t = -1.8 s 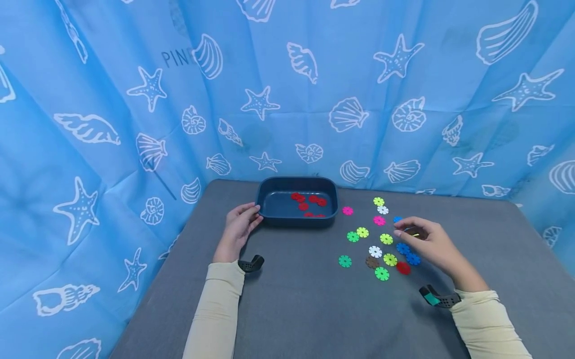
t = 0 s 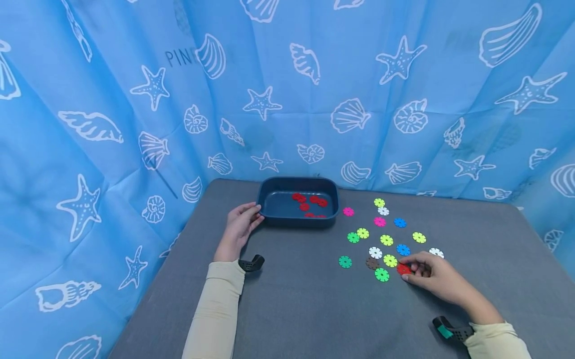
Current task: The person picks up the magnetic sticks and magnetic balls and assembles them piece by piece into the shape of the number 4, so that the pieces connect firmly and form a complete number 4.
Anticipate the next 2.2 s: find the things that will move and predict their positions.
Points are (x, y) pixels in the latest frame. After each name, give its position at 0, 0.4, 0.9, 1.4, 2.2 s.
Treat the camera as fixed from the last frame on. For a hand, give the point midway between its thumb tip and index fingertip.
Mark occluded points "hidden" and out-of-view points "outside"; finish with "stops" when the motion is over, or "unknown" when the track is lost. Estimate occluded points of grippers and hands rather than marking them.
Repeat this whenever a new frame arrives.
red flower-shaped plastic disc: (404, 269) (405, 271) (404, 273) (400, 264) (368, 232)
right hand: (406, 270) (407, 273) (407, 273) (403, 263) (373, 232)

